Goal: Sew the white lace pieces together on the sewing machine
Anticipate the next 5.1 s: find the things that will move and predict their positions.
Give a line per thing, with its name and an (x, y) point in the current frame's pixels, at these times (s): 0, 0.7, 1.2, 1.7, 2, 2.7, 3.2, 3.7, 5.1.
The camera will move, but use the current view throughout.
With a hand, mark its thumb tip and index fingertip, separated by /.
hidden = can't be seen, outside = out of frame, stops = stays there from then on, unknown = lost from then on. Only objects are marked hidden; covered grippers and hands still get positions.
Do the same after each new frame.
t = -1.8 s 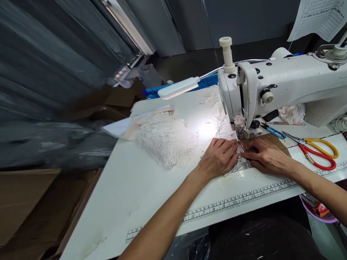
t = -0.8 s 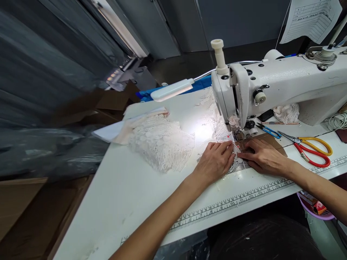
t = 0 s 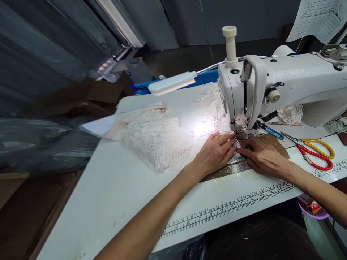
white lace piece: (223, 136) (225, 136) (225, 135) (223, 134) (222, 133) (222, 134) (222, 130) stops
left hand: (234, 147)/(238, 141) (234, 148)/(239, 143) (234, 148)/(238, 143) (235, 148)/(239, 142) (234, 148)/(239, 142) (234, 146)/(238, 142) (234, 143)/(237, 139) (233, 139)/(235, 136) (236, 143)/(235, 145)
right hand: (247, 155)/(236, 150) (248, 151)/(239, 149) (248, 154)/(240, 153) (249, 155)/(235, 151) (249, 155)/(236, 151) (249, 154)/(235, 149) (247, 152)/(235, 147) (250, 145)/(241, 140) (249, 141)/(240, 141)

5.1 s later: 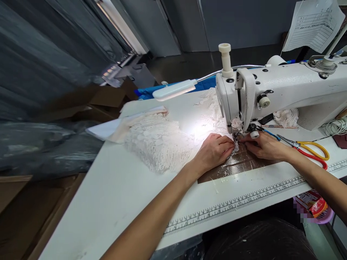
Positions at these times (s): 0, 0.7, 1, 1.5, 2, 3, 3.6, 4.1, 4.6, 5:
white lace piece: (220, 134) (220, 135) (221, 137) (219, 134) (217, 131) (215, 131) (223, 143) (222, 145) (222, 146) (220, 148)
blue thread snips: (270, 134) (270, 134) (269, 133) (258, 138) (246, 142) (237, 140) (254, 138) (269, 135) stops
left hand: (234, 145)/(234, 148) (234, 150)/(234, 150) (233, 150)/(234, 150) (228, 149)/(238, 153) (235, 142)/(230, 133) (231, 142)/(229, 132) (225, 140)/(225, 137) (227, 131)/(226, 139) (222, 133)/(219, 137) (250, 202)/(255, 195)
right hand: (246, 144)/(237, 143) (242, 149)/(234, 144) (257, 132)/(249, 132) (267, 131)/(267, 136) (244, 146)/(248, 149) (232, 142)/(238, 139) (256, 133)/(255, 132) (249, 140)/(246, 141) stops

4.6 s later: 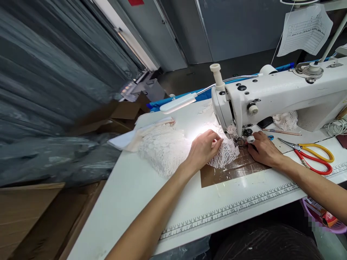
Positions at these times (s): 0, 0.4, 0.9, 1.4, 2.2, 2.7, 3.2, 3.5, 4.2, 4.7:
white lace piece: (223, 151) (221, 152) (222, 146) (220, 145) (220, 143) (220, 141) (220, 141) (220, 140) (218, 138) (217, 136)
left hand: (222, 139)/(220, 143) (247, 204)/(253, 198) (236, 152)/(235, 152) (233, 147)/(233, 147) (234, 152)/(234, 153) (234, 154)/(236, 154) (234, 155)/(234, 156) (234, 156)/(234, 156) (234, 155)/(234, 152) (235, 156)/(234, 147)
right hand: (249, 145)/(245, 146) (248, 144)/(244, 145) (244, 148)/(238, 145) (245, 149)/(238, 145) (245, 150)/(236, 148) (251, 145)/(242, 145) (246, 153)/(236, 151) (244, 156)/(235, 153) (244, 153)/(237, 150) (249, 144)/(245, 148)

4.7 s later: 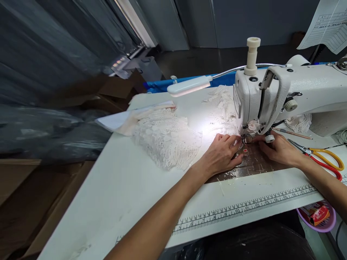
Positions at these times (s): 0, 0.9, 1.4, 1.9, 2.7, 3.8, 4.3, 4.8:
right hand: (261, 143)/(255, 146) (255, 137)/(255, 143) (263, 138)/(259, 134) (267, 135)/(262, 132) (270, 131)/(265, 130) (267, 136)/(261, 135) (267, 141)/(263, 141) (268, 141)/(266, 143)

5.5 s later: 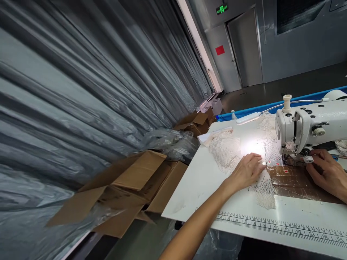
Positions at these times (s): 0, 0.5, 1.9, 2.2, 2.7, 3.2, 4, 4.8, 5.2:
white lace piece: (261, 185) (258, 176) (252, 164) (255, 167) (300, 212) (285, 210) (273, 179) (277, 185) (279, 188)
left hand: (265, 168)/(264, 165) (252, 151)/(253, 157) (248, 154)/(246, 158) (252, 156)/(251, 158) (303, 211)/(301, 208) (281, 193)/(280, 185) (279, 157)/(280, 160) (285, 177)/(286, 178) (284, 173)/(283, 176)
right hand: (307, 162)/(305, 164) (307, 162)/(303, 164) (306, 165)/(299, 165) (306, 165)/(296, 165) (292, 178)/(276, 182) (291, 220)/(291, 221) (299, 167)/(290, 164) (297, 169)/(289, 166) (284, 181)/(281, 175)

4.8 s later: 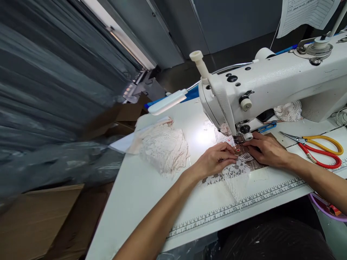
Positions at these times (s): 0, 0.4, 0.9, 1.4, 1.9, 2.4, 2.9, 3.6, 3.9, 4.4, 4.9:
white lace piece: (231, 170) (231, 174) (226, 173) (227, 157) (222, 148) (223, 154) (223, 154) (223, 154) (224, 153) (226, 156) (225, 152)
left hand: (236, 160)/(238, 159) (234, 157)/(234, 160) (225, 156)/(223, 163) (233, 168)/(228, 156) (225, 154)/(226, 157) (232, 163)/(233, 164) (231, 160)/(233, 162) (232, 162)/(236, 163) (235, 163)/(236, 162) (230, 158)/(232, 149) (235, 161)/(233, 149)
right hand: (247, 147)/(240, 146) (235, 165)/(233, 159) (235, 165)/(238, 169) (249, 148)/(251, 149) (246, 148)/(236, 149) (246, 167)/(236, 165) (247, 164)/(237, 165) (246, 162)/(236, 160) stops

